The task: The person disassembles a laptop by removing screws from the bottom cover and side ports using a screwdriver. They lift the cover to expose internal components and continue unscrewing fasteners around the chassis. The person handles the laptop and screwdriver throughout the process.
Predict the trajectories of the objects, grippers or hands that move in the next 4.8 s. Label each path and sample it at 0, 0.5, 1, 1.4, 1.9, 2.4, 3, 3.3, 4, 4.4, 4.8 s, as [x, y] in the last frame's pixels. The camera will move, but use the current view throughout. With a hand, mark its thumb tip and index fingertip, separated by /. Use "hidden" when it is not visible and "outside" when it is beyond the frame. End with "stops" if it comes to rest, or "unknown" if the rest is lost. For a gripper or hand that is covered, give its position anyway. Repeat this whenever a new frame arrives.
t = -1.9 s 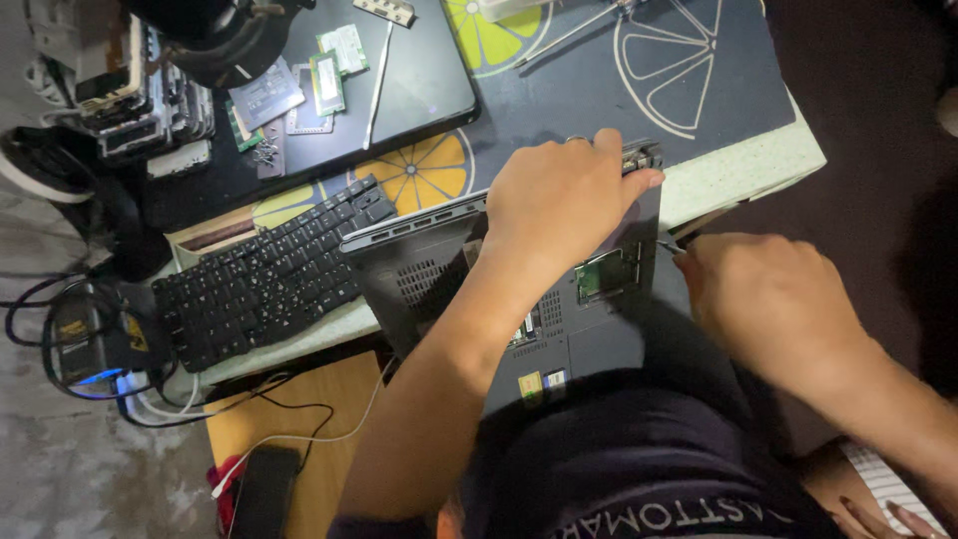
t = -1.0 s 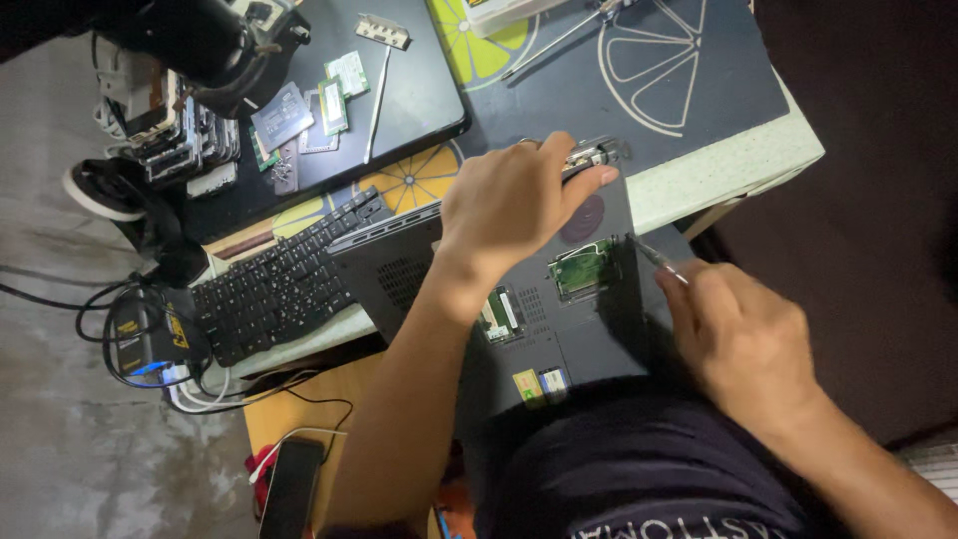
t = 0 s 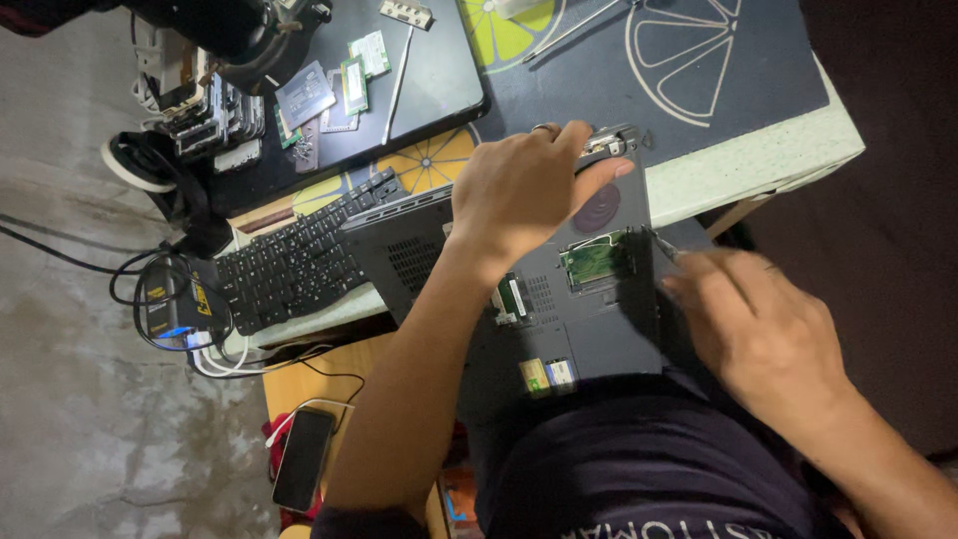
silver screwdriver with red cap: [669, 253] [675, 256] [682, 257] [677, 255] [684, 255] [714, 257] [708, 237] [706, 242] [704, 265] [701, 287] [715, 290]
left hand: [630, 168]/[572, 162] [627, 168]/[570, 169] [628, 168]/[568, 171] [626, 191]/[607, 138] [636, 240]/[639, 217] [639, 257]/[644, 219] [641, 257]/[644, 220] [659, 254]/[667, 235] [637, 267]/[633, 273] [415, 214]/[403, 204] [297, 149]/[292, 147]
right hand: [678, 290]/[687, 262] [684, 284]/[693, 256] [693, 281]/[694, 252] [700, 303]/[689, 267] [699, 281]/[705, 270] [716, 268]/[717, 255] [724, 244]/[726, 241] [724, 248]/[719, 244] [715, 261]/[712, 260] [711, 291]/[711, 289] [728, 292]/[732, 296]

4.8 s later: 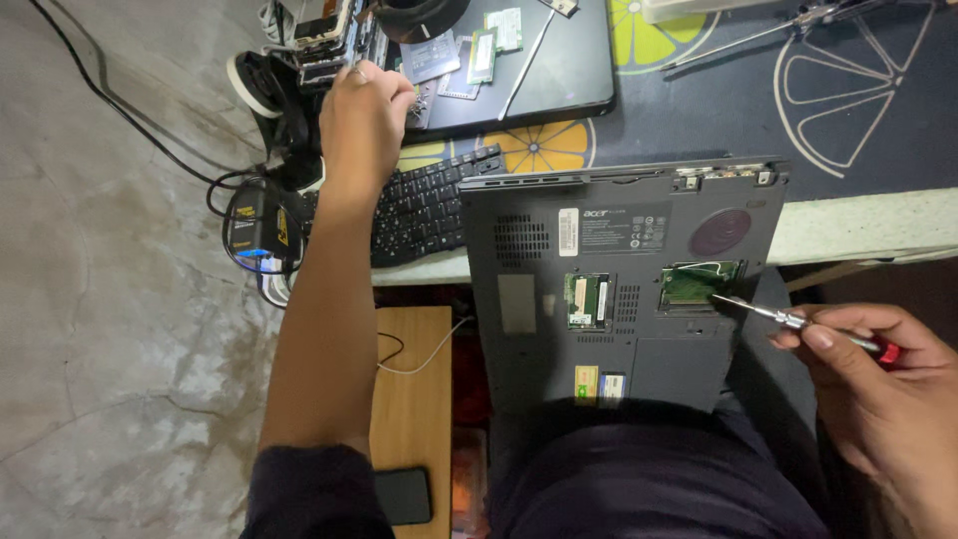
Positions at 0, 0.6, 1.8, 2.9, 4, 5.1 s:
dark gray Acer laptop: [617, 293] [617, 293] [617, 293] [613, 275] [760, 285] [677, 304]
silver screwdriver with red cap: [805, 325] [770, 321] [722, 329] [845, 217] outside [774, 217]
left hand: [411, 96]/[406, 94] [571, 264]/[581, 234] [680, 284]/[690, 280] [723, 196]/[711, 159] [692, 135]/[652, 76] [530, 240]/[504, 231]
right hand: [818, 330]/[823, 335] [781, 336]/[785, 321] [730, 346]/[705, 306] [859, 240]/[843, 211] [903, 277]/[915, 224] [779, 243]/[771, 203]

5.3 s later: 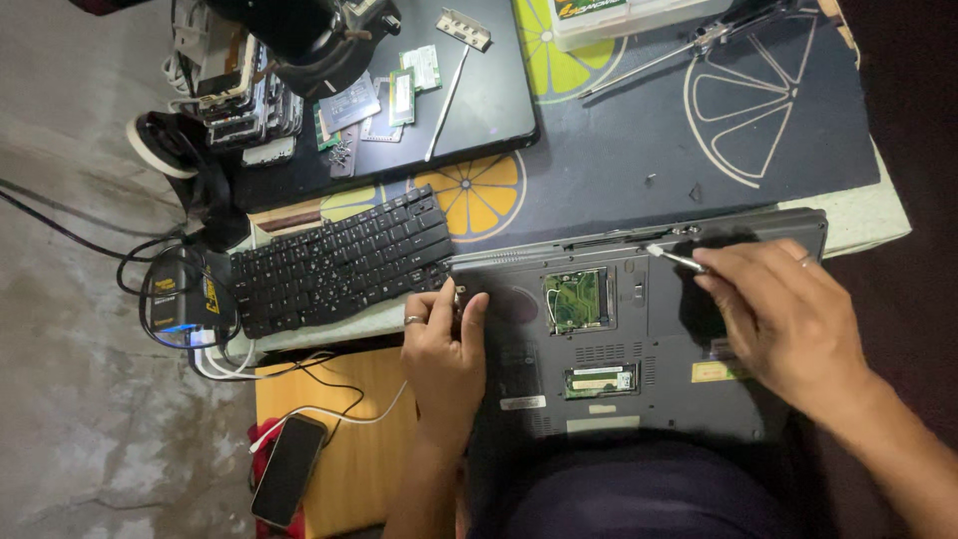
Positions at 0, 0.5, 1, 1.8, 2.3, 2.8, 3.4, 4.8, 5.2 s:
dark gray Acer laptop: [632, 337] [629, 339] [632, 338] [634, 327] [635, 326] [635, 323] [621, 324] [639, 319] [635, 320]
silver screwdriver with red cap: [695, 265] [707, 257] [676, 274] [706, 314] [763, 290] [742, 265] [717, 258] [712, 278] [733, 279]
left hand: [481, 298]/[451, 281] [487, 305]/[439, 273] [611, 266]/[612, 241] [648, 313]/[643, 302] [657, 300]/[644, 250] [627, 264]/[615, 232] [622, 261]/[609, 230] [622, 263]/[609, 227] [617, 267]/[604, 229]
right hand: [702, 285]/[701, 257] [716, 272]/[710, 248] [687, 287]/[688, 264] [704, 328]/[693, 300] [776, 300]/[790, 289] [742, 278]/[764, 269] [705, 281]/[757, 294] [717, 325]/[704, 283] [739, 296]/[758, 289]

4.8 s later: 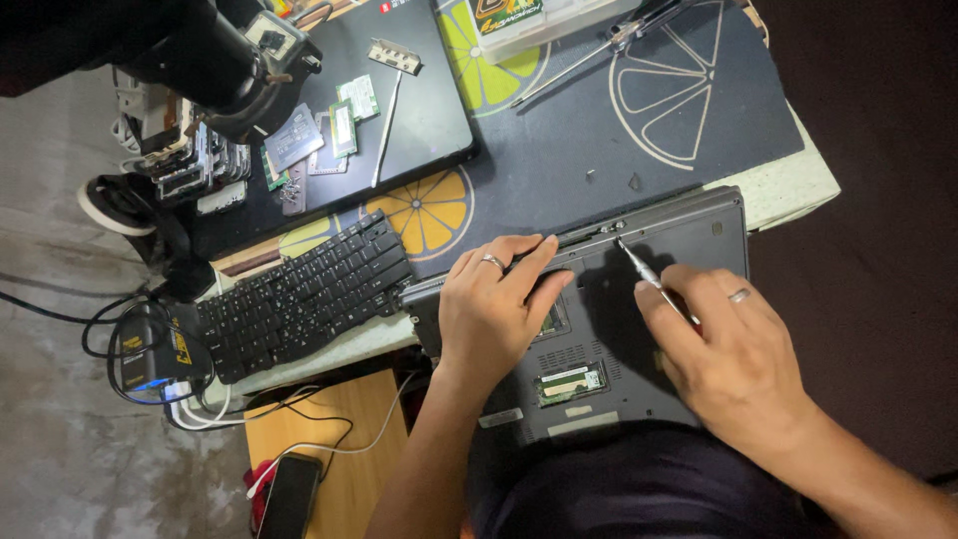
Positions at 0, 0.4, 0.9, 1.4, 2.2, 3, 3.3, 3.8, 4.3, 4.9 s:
dark gray Acer laptop: [591, 329] [587, 331] [587, 333] [581, 331] [577, 328] [574, 339] [570, 341] [566, 341] [570, 346] [580, 346]
silver screwdriver with red cap: [654, 280] [676, 278] [685, 275] [676, 267] [673, 273] [621, 305] [615, 302] [646, 296] [646, 283] [645, 281]
left hand: [568, 276]/[550, 243] [564, 280]/[545, 245] [559, 282]/[537, 252] [559, 282]/[535, 253] [555, 282]/[533, 252] [555, 289]/[530, 260] [552, 290]/[531, 262] [551, 295]/[537, 266] [554, 291]/[548, 273] [552, 287]/[548, 283]
right hand: [666, 325]/[646, 288] [685, 293]/[699, 286] [687, 291]/[700, 281] [679, 289]/[696, 276] [669, 292]/[700, 291] [627, 326]/[641, 311] [620, 324]/[637, 311] [649, 310]/[663, 289] [649, 292]/[647, 271] [677, 326]/[624, 273]

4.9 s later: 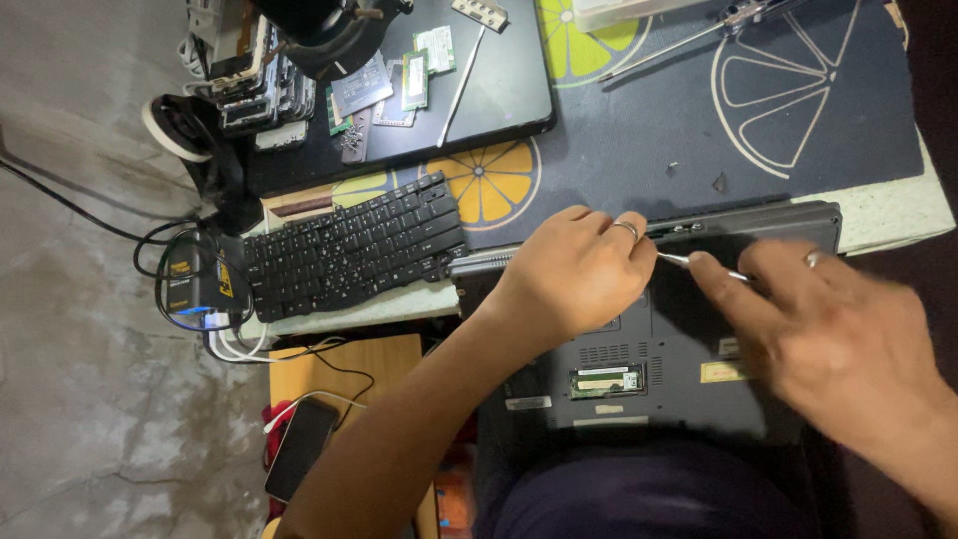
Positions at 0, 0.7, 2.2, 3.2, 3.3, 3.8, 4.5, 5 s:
dark gray Acer laptop: [641, 329] [648, 327] [628, 328] [606, 332] stops
silver screwdriver with red cap: [726, 273] [707, 239] [673, 77] [623, 183] [596, 215] [598, 235] [737, 213] [726, 216]
left hand: [622, 265]/[618, 260] [622, 261]/[626, 248] [619, 265]/[620, 249] [462, 212]/[470, 191] [512, 231]/[519, 208] [534, 240]/[543, 226] [506, 261]/[497, 247] [542, 279]/[517, 257]
right hand: [751, 325]/[705, 261] [735, 253]/[710, 230] [686, 92]/[687, 67] [643, 183]/[618, 169] [616, 219]/[594, 198] [618, 245]/[593, 220] [727, 236]/[729, 220] [702, 238]/[711, 209]

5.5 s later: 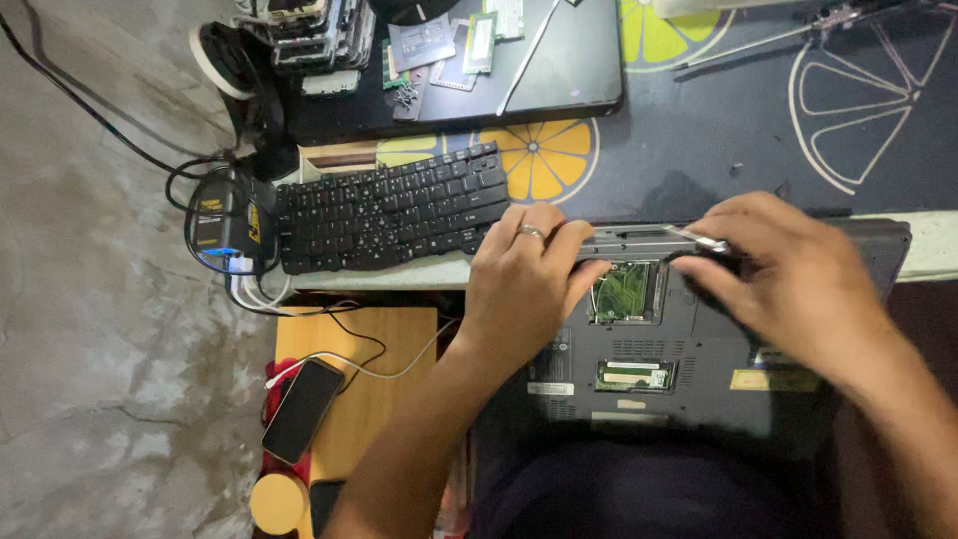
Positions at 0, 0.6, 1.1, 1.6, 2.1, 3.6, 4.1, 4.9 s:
dark gray Acer laptop: [677, 332] [676, 323] [692, 340] [683, 341] [668, 312] [663, 344] [683, 330] [669, 334]
silver screwdriver with red cap: [713, 246] [700, 247] [757, 316] [751, 288] [776, 222] [750, 320] [624, 228] [612, 230]
left hand: [604, 268]/[582, 234] [565, 287]/[495, 238] [575, 347]/[503, 299] [568, 316]/[512, 290] [562, 267]/[534, 229] [564, 310]/[514, 277] [573, 276]/[534, 238] [537, 279]/[514, 252]
right hand: [683, 267]/[703, 234] [667, 280]/[703, 241] [697, 336]/[742, 291] [704, 312]/[732, 271] [723, 251]/[746, 225] [708, 346]/[725, 294] [613, 283]/[632, 229] [599, 286]/[610, 242]

